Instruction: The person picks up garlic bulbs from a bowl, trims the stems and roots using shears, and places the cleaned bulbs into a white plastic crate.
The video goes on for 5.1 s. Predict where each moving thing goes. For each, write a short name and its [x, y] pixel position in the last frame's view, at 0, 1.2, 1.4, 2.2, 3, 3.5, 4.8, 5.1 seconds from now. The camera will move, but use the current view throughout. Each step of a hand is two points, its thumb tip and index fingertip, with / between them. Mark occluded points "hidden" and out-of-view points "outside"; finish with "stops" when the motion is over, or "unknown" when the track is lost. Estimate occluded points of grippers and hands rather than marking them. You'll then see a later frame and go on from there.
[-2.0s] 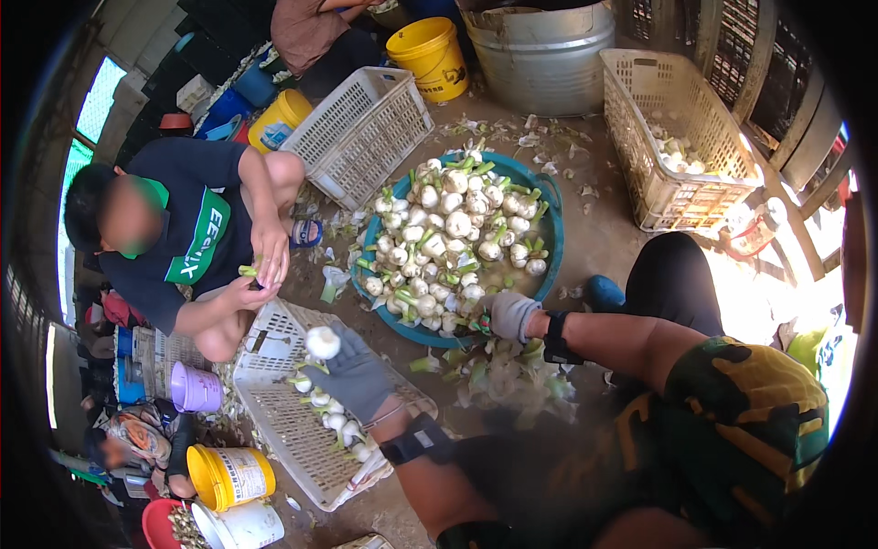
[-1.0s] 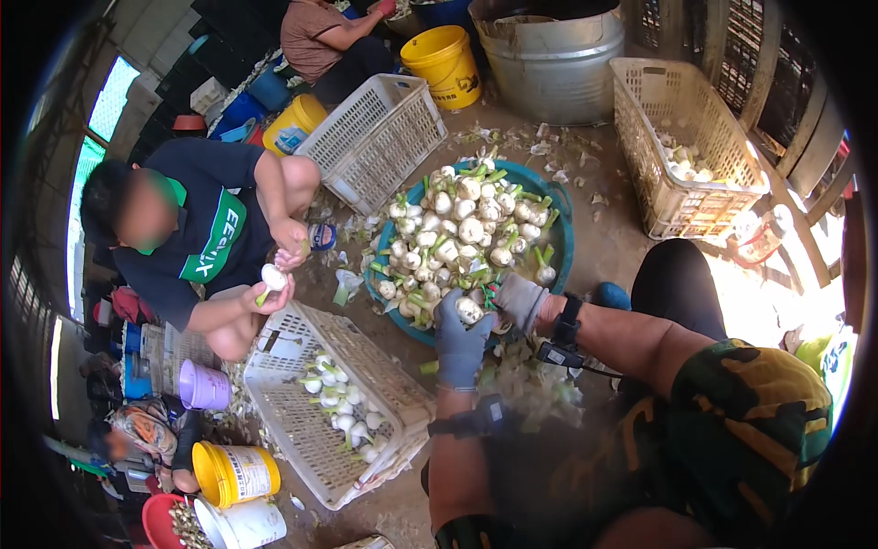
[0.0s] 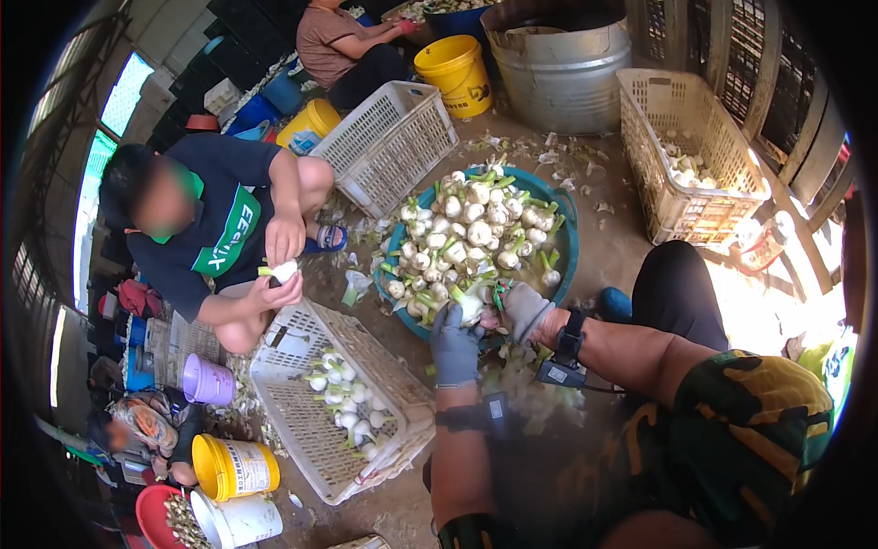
small green-handled shears: [497, 299] [511, 326] [486, 309] [487, 328] [495, 306] [491, 306] [496, 305] [499, 343]
white garlic bulb with stem: [468, 307] [443, 314] [461, 326] [458, 314] [467, 318] [470, 313] [464, 319] [447, 320]
left hand: [455, 304]/[458, 295] [419, 306]/[431, 291] [440, 311]/[453, 298] [456, 308]/[453, 296] [464, 311]/[461, 297] [462, 308]/[458, 291] [448, 311]/[456, 300] [425, 312]/[438, 303]
right hand: [485, 318]/[478, 305] [512, 332]/[513, 323] [488, 316]/[488, 301] [485, 325]/[480, 323] [500, 307]/[492, 299] [480, 316]/[489, 318] [490, 319]/[483, 307] [500, 352]/[498, 344]

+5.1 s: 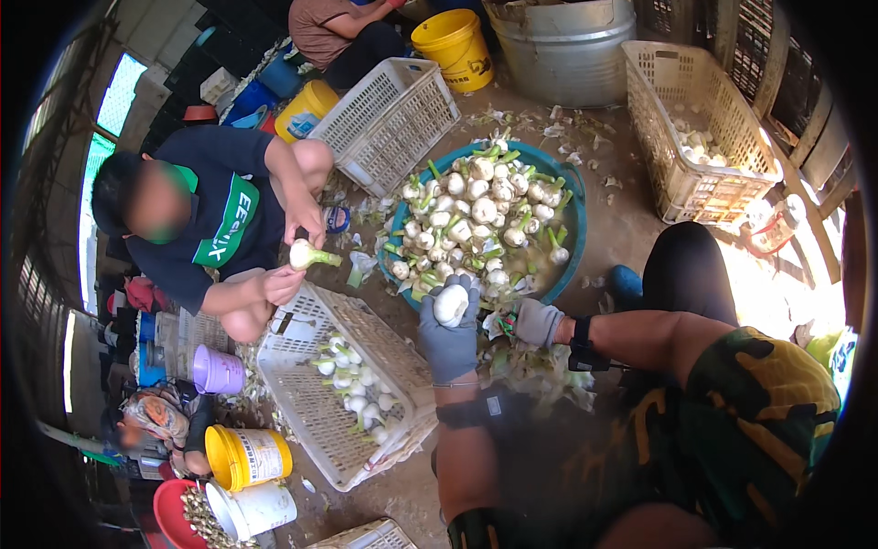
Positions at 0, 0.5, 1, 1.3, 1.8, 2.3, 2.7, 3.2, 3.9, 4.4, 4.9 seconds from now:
small green-handled shears: [506, 324] [509, 288] [511, 255] [507, 261] [501, 279] [501, 277] [510, 274] [509, 301] [523, 255] [512, 260] [500, 266]
white garlic bulb with stem: hidden hidden [490, 262] [483, 287] [480, 301] [472, 295] [472, 292] [475, 309] [314, 372] hidden hidden
left hand: [428, 296]/[441, 285] [322, 368]/[334, 336] [472, 285]/[448, 265] [494, 300]/[472, 270] [494, 303]/[468, 280] [465, 290]/[474, 281] [456, 285]/[473, 282] [464, 293]/[473, 280] [317, 375]/[333, 345] [453, 281]/[447, 274] [493, 295]/[465, 272]
right hand: [507, 333]/[505, 325] [498, 264]/[488, 239] [519, 259]/[523, 251] [490, 276]/[496, 272] [512, 289]/[514, 284] [516, 295]/[510, 283] [497, 308]/[515, 281] [518, 310]/[518, 300] [514, 264]/[516, 256] [535, 269]/[538, 265] [508, 294]/[508, 280]

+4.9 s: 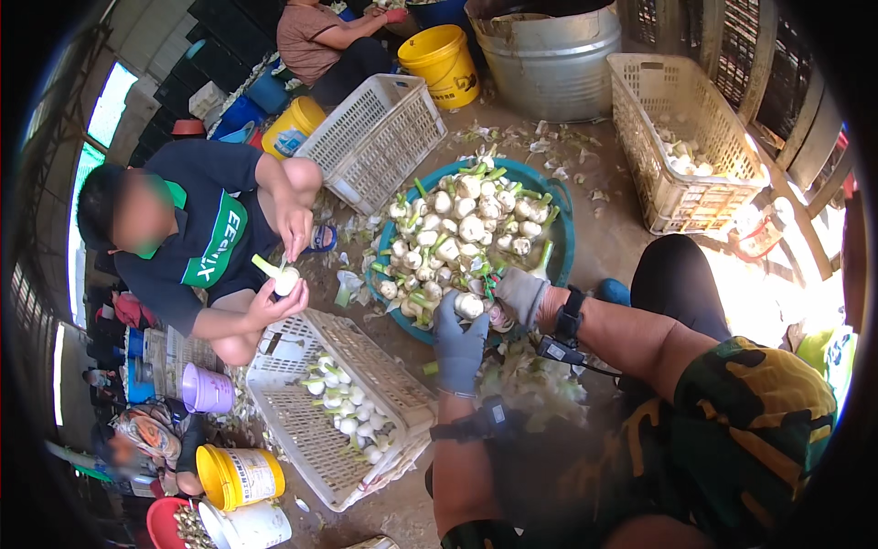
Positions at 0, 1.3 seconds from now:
white garlic bulb with stem: [469, 306] [460, 323]
left hand: [484, 314]/[455, 291] [456, 309]/[453, 298]

